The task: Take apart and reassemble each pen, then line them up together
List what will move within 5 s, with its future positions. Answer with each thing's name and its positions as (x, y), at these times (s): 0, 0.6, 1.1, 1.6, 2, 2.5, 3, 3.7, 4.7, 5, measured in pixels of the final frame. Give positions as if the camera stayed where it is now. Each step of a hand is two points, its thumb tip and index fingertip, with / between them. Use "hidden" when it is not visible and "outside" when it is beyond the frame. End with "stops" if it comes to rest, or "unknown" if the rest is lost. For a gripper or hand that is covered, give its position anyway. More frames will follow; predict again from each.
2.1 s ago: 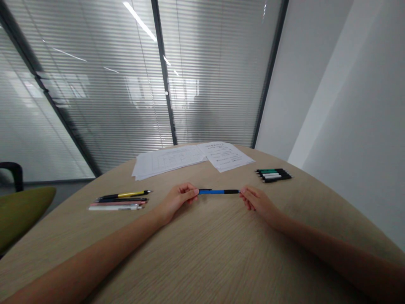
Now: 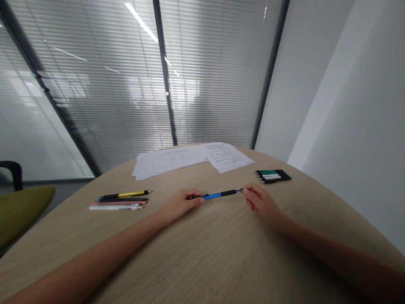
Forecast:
blue pen barrel: (215, 195) (215, 195) (215, 194) (214, 193) (214, 192) (213, 190) (213, 191) (211, 202) (212, 214) (209, 212)
black rubber pen grip: (228, 193) (228, 193) (228, 192) (228, 190) (227, 189) (226, 188) (226, 188) (227, 205) (223, 217) (224, 217)
silver pen tip cone: (242, 190) (243, 193) (242, 190) (247, 186) (250, 183) (254, 180) (250, 182) hidden (235, 214) (234, 218)
thin ink refill: (238, 191) (239, 193) (238, 191) (240, 187) (240, 186) (239, 184) (239, 185) (240, 209) (236, 223) (236, 223)
small metal spring: hidden hidden hidden hidden hidden hidden (246, 183) hidden (230, 215) (228, 220)
left hand: (205, 201)/(206, 202) (204, 200)/(205, 201) (204, 199)/(205, 201) (204, 197)/(203, 202) (204, 197)/(203, 202) (203, 195)/(202, 201) (203, 196)/(203, 200) (202, 201)/(205, 202) (218, 220)/(219, 216) (222, 225)/(222, 225)
right hand: (244, 191)/(245, 198) (244, 190)/(246, 203) (243, 191)/(240, 192) (247, 188)/(245, 189) (251, 185)/(249, 189) (255, 181)/(254, 186) (252, 184)/(250, 189) unknown

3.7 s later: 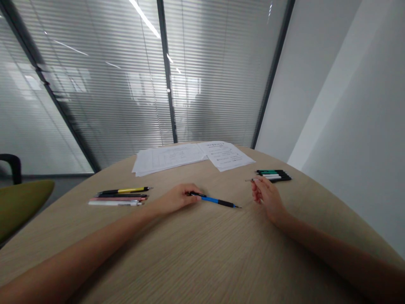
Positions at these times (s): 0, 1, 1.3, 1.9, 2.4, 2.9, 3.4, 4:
blue pen barrel: (211, 200) (211, 212) (208, 210) (207, 210) (210, 211) (210, 211) (210, 211) (206, 208)
black rubber pen grip: (226, 203) (222, 216) stops
silver pen tip cone: hidden (235, 213) (233, 216) (235, 208) (248, 190) (249, 193) hidden hidden
thin ink refill: (239, 208) (235, 221) stops
small metal spring: hidden (229, 214) (227, 218) (223, 210) (219, 204) (233, 200) stops
left hand: (202, 199)/(204, 200) (217, 219)/(218, 215) (221, 223)/(221, 223) (219, 221)/(219, 225) (214, 206)/(213, 207) (227, 196)/(224, 199) (230, 196)/(228, 199) (200, 202)/(201, 200)

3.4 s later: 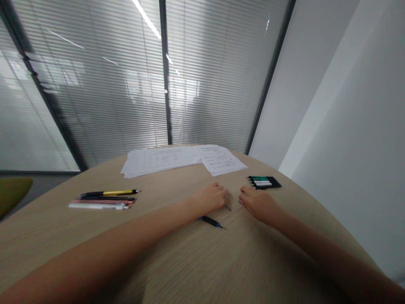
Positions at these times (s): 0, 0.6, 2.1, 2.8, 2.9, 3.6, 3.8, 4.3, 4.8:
blue pen barrel: (200, 217) (197, 214) (187, 188) (188, 190) (188, 190) (189, 191) (190, 194) (203, 215) (202, 206)
black rubber pen grip: (211, 221) (211, 222) (200, 183) (201, 186) (201, 186) (202, 188) (204, 191) (220, 218) (229, 206)
thin ink refill: (224, 228) (225, 228) (223, 208) (227, 206) (227, 206) (228, 206) (224, 205) stops
small metal spring: (228, 208) (227, 207) (228, 208) (231, 206) (232, 205) (234, 201) stops
left hand: (222, 202)/(219, 205) (191, 207)/(192, 205) (179, 193)/(178, 195) (180, 194)/(179, 197) (180, 194)/(179, 197) (180, 196)/(179, 199) (181, 198)/(181, 200) (191, 216)/(194, 215) (190, 211)/(192, 210)
right hand: (242, 201)/(243, 202) (230, 213)/(231, 214) (235, 215)/(237, 220) (235, 215)/(238, 221) (236, 214)/(239, 220) (236, 213)/(238, 215) (235, 214)/(237, 217) (229, 220)/(223, 214) (233, 209)/(230, 207)

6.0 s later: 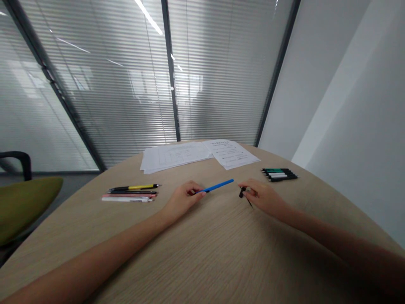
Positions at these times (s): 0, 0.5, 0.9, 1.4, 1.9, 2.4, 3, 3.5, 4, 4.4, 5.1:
blue pen barrel: (214, 187) (218, 193) (222, 197) (223, 211) (215, 213) (211, 202) (207, 199) (205, 195) (203, 192) (205, 196) (208, 199)
left hand: (205, 193)/(204, 195) (207, 198)/(208, 199) (210, 203)/(211, 200) (213, 213)/(218, 208) (213, 214)/(218, 209) (211, 206)/(215, 202) (207, 201)/(212, 198) (205, 200)/(209, 196) (203, 195)/(207, 191) (204, 196)/(209, 193) (206, 198)/(212, 195)
right hand: (246, 192)/(239, 188) (247, 192)/(240, 186) (247, 199)/(241, 196) (239, 216)/(233, 214) (225, 224)/(221, 222) (251, 189)/(245, 185) (250, 190)/(244, 186) (260, 183)/(250, 181) (247, 189)/(243, 186) (245, 194)/(240, 187) (246, 195)/(243, 193)

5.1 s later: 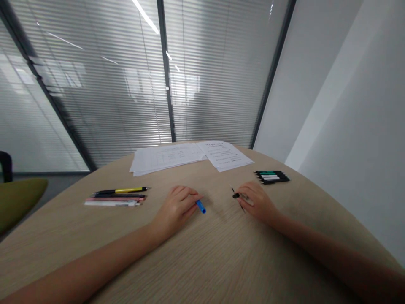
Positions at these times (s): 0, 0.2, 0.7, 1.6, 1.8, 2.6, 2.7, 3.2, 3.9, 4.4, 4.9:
blue pen barrel: (198, 203) (197, 203) (198, 202) (195, 194) (195, 195) (196, 186) (192, 178) (191, 176) (203, 220) (204, 210) (207, 214)
small white plastic pen insert: hidden hidden hidden hidden (205, 212) (203, 212) (203, 212) (203, 212) (230, 213) (229, 217) (230, 219)
left hand: (196, 203)/(203, 199) (196, 203)/(202, 199) (194, 203)/(202, 198) (184, 193)/(200, 191) (186, 193)/(198, 190) (188, 183)/(194, 181) (191, 183)/(194, 180) (194, 186)/(194, 184) (194, 212)/(203, 211) (193, 206)/(201, 205) (196, 211)/(203, 210)
right hand: (238, 198)/(235, 196) (238, 200)/(235, 198) (240, 194)/(238, 193) (237, 198)/(233, 195) (237, 198)/(232, 195) (239, 198)/(234, 191) (238, 200)/(233, 196) (208, 214)/(204, 207) (236, 218)/(227, 219) (232, 225)/(230, 224) (232, 225)/(228, 223)

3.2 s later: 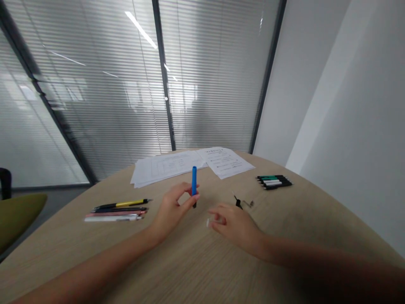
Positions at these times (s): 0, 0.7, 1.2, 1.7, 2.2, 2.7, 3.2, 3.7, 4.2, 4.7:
blue pen barrel: (194, 185) (208, 231) (208, 220) (212, 224) (216, 230) (214, 225) (212, 221) (211, 222) (211, 220) (217, 228)
black rubber pen grip: (238, 203) (238, 203) (238, 203) (238, 203) (238, 203) (238, 203) (238, 205) (240, 209) (242, 214) (237, 226)
small white plastic pen insert: (208, 223) (236, 223) (235, 227) (236, 229) hidden hidden hidden hidden hidden hidden
left hand: (197, 196)/(197, 194) (198, 223)/(207, 221) (197, 217)/(205, 215) (201, 222)/(208, 220) (205, 228)/(211, 225) (205, 224)/(211, 221) (204, 221)/(210, 218) (203, 223)/(209, 219) (203, 222)/(208, 218) (207, 230)/(213, 226)
right hand: (213, 225)/(209, 217) (242, 227)/(233, 228) (238, 236)/(236, 234) (238, 235)/(233, 234) (238, 241)/(234, 233) (246, 223)/(241, 219) (245, 209)/(235, 199) (245, 209)/(239, 208) (248, 218)/(245, 214) (243, 228)/(243, 226)

